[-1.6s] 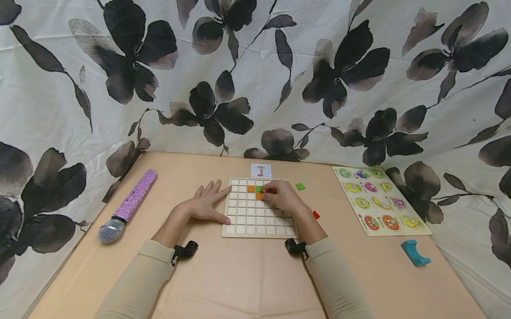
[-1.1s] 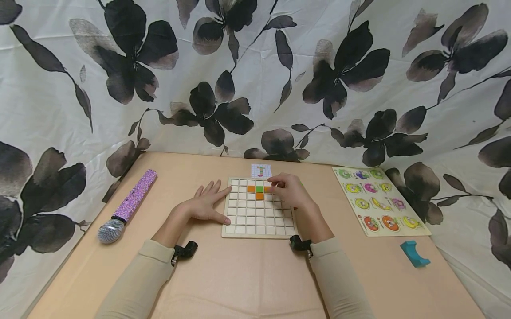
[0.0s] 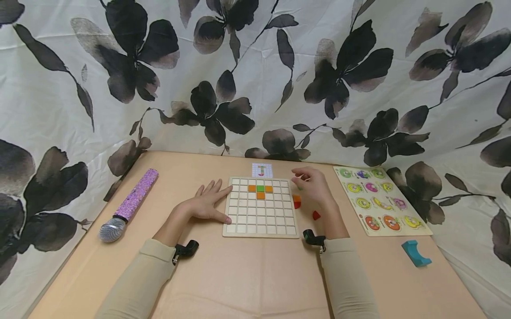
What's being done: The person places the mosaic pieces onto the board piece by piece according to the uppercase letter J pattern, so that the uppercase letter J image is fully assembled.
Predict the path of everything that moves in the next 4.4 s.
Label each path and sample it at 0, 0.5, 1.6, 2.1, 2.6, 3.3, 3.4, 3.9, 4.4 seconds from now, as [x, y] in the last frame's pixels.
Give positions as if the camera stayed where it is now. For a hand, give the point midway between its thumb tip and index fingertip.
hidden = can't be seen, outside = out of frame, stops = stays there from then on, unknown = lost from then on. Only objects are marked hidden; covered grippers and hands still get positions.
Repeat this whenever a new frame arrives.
green square mosaic tile: hidden hidden [300, 186] [301, 186] [301, 186] [300, 187] [300, 187] [296, 184] [290, 184]
right hand: [291, 175] [297, 179] [300, 183] [299, 185] [299, 185] [301, 187] [300, 187] [295, 185] [290, 186]

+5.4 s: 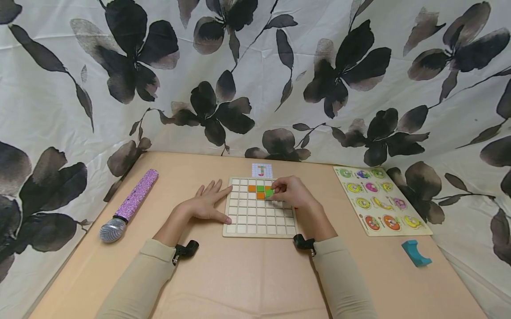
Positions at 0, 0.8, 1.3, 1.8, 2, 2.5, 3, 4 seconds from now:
green square mosaic tile: [270, 193] [262, 201] stops
right hand: [269, 195] [261, 204] [260, 205] [261, 205] [261, 206] [261, 206] [263, 194] [284, 181]

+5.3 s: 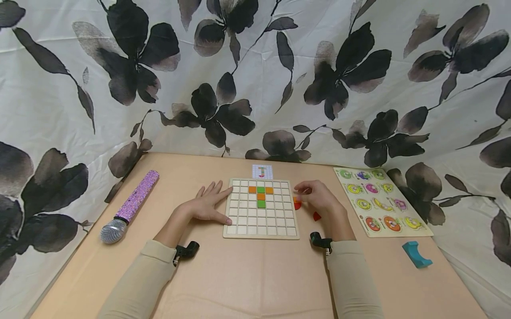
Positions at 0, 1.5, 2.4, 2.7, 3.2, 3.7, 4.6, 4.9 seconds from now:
orange square mosaic tile: [297, 200] [297, 199] [295, 191] [294, 188] [287, 187] [279, 193] [268, 205] [265, 209]
right hand: [294, 195] [295, 199] [295, 188] [293, 186] [287, 188] [280, 194] [269, 207] [266, 211]

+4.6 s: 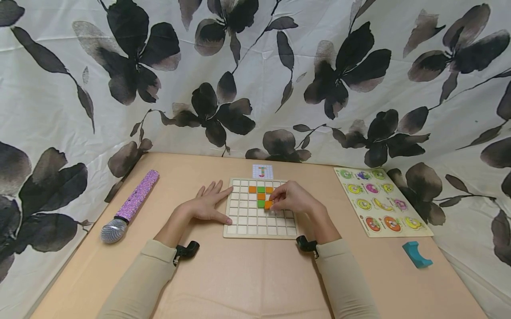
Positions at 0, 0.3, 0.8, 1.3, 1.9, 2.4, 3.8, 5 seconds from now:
orange square mosaic tile: [268, 205] [265, 208] [263, 211] stops
right hand: [269, 207] [266, 210] [263, 214] [262, 216] [262, 216] [263, 206] [292, 196] [294, 206]

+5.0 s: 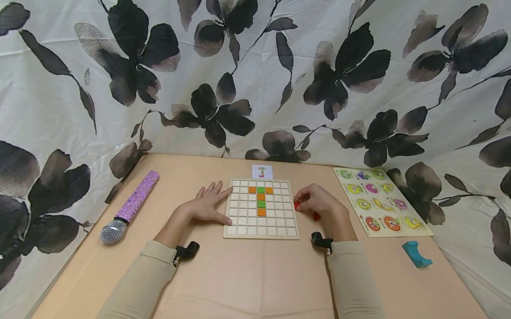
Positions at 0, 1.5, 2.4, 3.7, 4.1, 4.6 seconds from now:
red quarter-circle mosaic tile: [297, 205] [295, 201] [283, 199] [264, 215] [263, 219] [262, 220]
right hand: [294, 207] [295, 200] [283, 199] [263, 214] [261, 218] [261, 221]

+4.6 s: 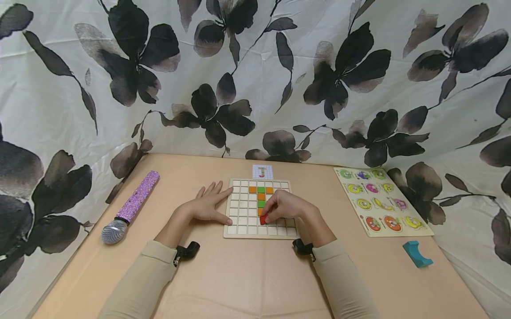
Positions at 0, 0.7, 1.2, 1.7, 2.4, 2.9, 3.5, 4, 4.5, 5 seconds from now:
right hand: [262, 221] [261, 221] [261, 222] [261, 220] [274, 201] [295, 197] [309, 205] [315, 214] stops

